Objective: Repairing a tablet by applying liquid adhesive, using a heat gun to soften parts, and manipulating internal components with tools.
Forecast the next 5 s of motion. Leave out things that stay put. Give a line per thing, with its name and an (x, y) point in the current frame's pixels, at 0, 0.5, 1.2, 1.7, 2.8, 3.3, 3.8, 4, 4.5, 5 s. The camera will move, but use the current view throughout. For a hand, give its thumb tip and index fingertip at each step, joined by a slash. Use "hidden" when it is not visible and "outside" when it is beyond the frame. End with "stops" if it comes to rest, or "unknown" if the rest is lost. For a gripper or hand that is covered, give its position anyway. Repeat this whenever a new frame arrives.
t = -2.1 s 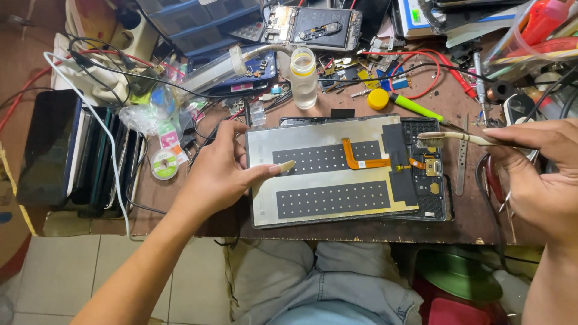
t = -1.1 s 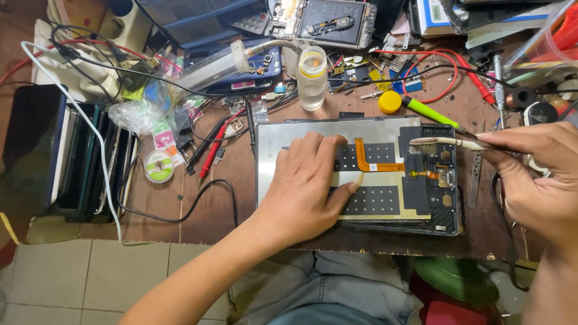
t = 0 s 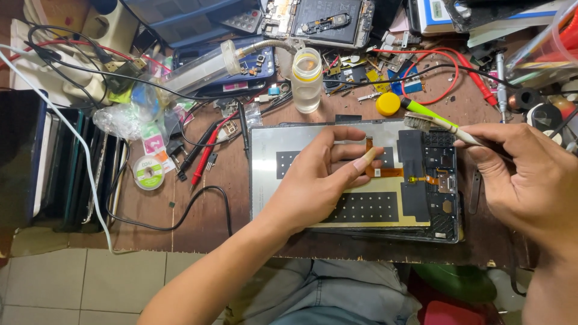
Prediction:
white toothbrush: (462, 135) (433, 140) (424, 143) (439, 139) (436, 149) (435, 148) (444, 149) (441, 147) (445, 151) (435, 152)
left hand: (366, 155)/(365, 142) (355, 156)/(367, 146) (358, 156)/(371, 146) (358, 157)/(370, 145) (363, 159)/(374, 150) (362, 161)/(372, 151) (364, 159)/(374, 149) (365, 159)/(374, 151) (366, 161)/(375, 152) (368, 163)/(379, 150)
right hand: (473, 141)/(469, 127) (445, 145)/(441, 132) (430, 144)/(425, 138) (449, 142)/(449, 130) (443, 147)/(441, 138) (441, 146)/(436, 139) (454, 148)/(449, 137) (447, 144)/(442, 138) (452, 148)/(449, 140) (440, 149)/(437, 143)

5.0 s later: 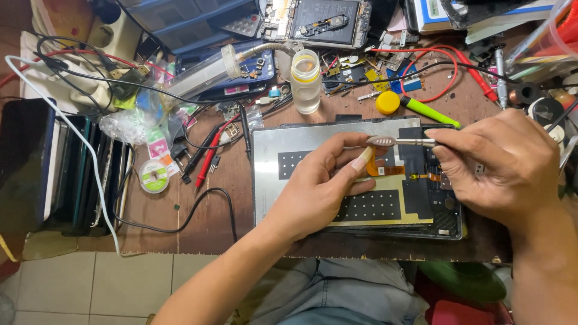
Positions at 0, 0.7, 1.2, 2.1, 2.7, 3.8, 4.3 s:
white toothbrush: (427, 143) (436, 136) (431, 140) (535, 145) hidden (441, 173) hidden
yellow bottle cap: (387, 103) (387, 103) (387, 103) (387, 103) (383, 103) (293, 72) (323, 64)
left hand: (364, 157)/(376, 145) (363, 156)/(370, 146) (358, 156)/(368, 145) (310, 171)/(310, 151) (324, 111)/(257, 59) (325, 101)/(285, 62) (334, 102)/(292, 56)
right hand: (437, 143)/(433, 136) (445, 134)/(440, 132) (441, 141)/(436, 132) (546, 163)/(554, 143) (387, 106)/(388, 84) (317, 61)/(294, 69) (296, 70)/(365, 64)

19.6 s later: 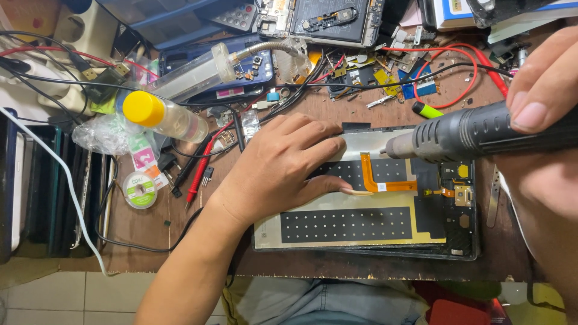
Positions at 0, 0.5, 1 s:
black heat gun: (488, 132) (492, 133) (501, 135)

